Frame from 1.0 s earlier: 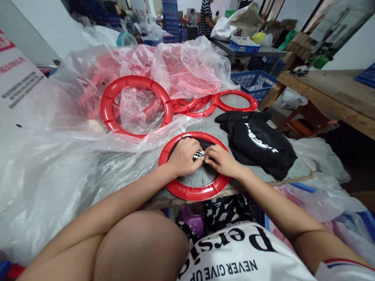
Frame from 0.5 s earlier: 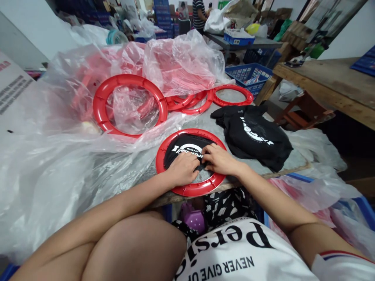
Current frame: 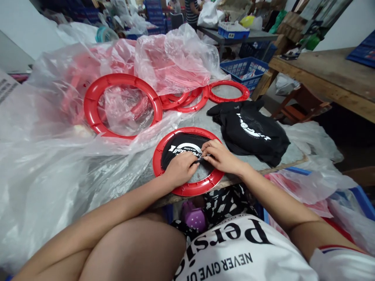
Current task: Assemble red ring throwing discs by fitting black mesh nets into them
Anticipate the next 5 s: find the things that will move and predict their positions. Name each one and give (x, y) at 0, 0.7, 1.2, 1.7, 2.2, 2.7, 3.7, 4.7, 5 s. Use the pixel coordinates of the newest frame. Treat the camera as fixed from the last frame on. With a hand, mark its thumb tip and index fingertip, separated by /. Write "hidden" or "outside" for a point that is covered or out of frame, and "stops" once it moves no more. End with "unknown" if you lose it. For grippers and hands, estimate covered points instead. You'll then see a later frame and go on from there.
left hand: (197, 163)/(197, 165) (192, 169)/(194, 170) (189, 163)/(190, 164) (192, 172)/(196, 173) (193, 180)/(196, 182) (195, 180)/(196, 182) (194, 181)/(193, 183) stops
right hand: (204, 160)/(203, 159) (201, 166)/(200, 167) (195, 163)/(195, 163) (202, 166)/(201, 171) (203, 173)/(207, 177) (204, 172)/(209, 177) (206, 172)/(210, 178) stops

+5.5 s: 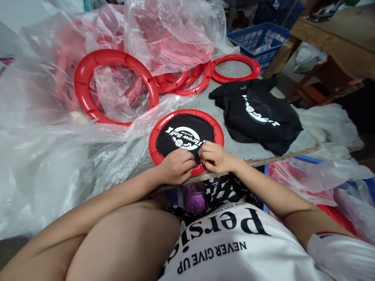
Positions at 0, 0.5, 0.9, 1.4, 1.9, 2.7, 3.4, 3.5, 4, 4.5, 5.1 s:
red plastic ring: (186, 144) (186, 142) (186, 143) (186, 142) (186, 143) (186, 142) (186, 142) (186, 142) (186, 144) (189, 156) (192, 169)
black mesh net with white logo: (185, 137) (185, 136) (185, 136) (185, 137) (185, 138) (185, 137) (185, 137) (186, 137) (187, 139) (189, 152) (192, 164)
left hand: (194, 167)/(195, 168) (203, 161)/(199, 163) (203, 161)/(201, 164) (202, 163)/(200, 167) (201, 164)/(200, 167) (202, 164)/(199, 167) (202, 164)/(200, 167) (202, 166)/(201, 167) (177, 138)/(180, 130) (174, 132)/(174, 127) (175, 135)/(183, 133)
right hand: (204, 159)/(204, 164) (203, 159)/(205, 163) (211, 155)/(206, 156) (207, 157)/(209, 161) (208, 158)/(211, 162) (208, 158)/(212, 162) (210, 157)/(213, 162) (210, 158)/(213, 162) (215, 145)/(214, 145) (215, 152)/(219, 153) (195, 129)/(196, 130)

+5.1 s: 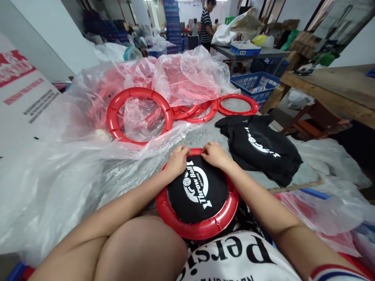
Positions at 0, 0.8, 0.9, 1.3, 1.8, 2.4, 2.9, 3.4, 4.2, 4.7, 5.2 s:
left hand: (184, 157)/(191, 156) (190, 159)/(193, 157) (191, 160)/(193, 158) (193, 158)/(193, 157) (194, 152)/(195, 154) (192, 149)/(193, 152) (191, 148)/(193, 151) (195, 152)/(195, 153) (188, 154)/(189, 156) (187, 153)/(187, 154) (185, 153)/(186, 154)
right hand: (202, 153)/(203, 154) (203, 153)/(201, 152) (203, 153)/(201, 152) (203, 153)/(201, 152) (202, 152)/(200, 152) (201, 148)/(201, 150) (202, 147)/(201, 149) (202, 149)/(199, 150) (196, 152)/(194, 152) (195, 150)/(195, 153) (195, 149)/(194, 152)

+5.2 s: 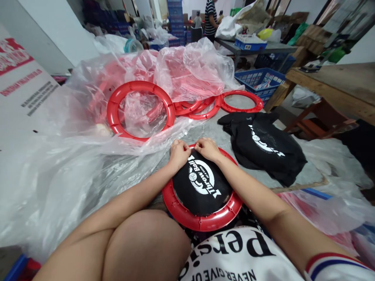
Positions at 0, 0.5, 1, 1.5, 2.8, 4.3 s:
left hand: (187, 149)/(188, 150) (186, 149)/(187, 151) (186, 150)/(188, 151) (184, 153)/(185, 154) (184, 151)/(186, 153) (179, 149)/(184, 148)

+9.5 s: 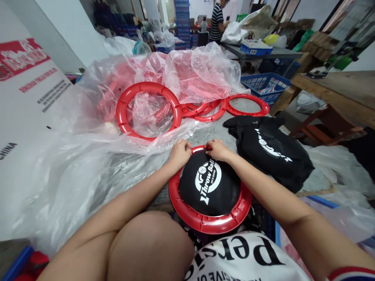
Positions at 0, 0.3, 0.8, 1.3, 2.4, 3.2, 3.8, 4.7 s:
left hand: (187, 150)/(191, 149) (199, 161)/(195, 162) (197, 159)/(197, 157) (198, 152)/(197, 151) (196, 149)/(196, 151) stops
right hand: (207, 152)/(205, 149) (214, 152)/(215, 149) (214, 152)/(217, 148) (204, 145)/(202, 144) (203, 149)/(203, 152) stops

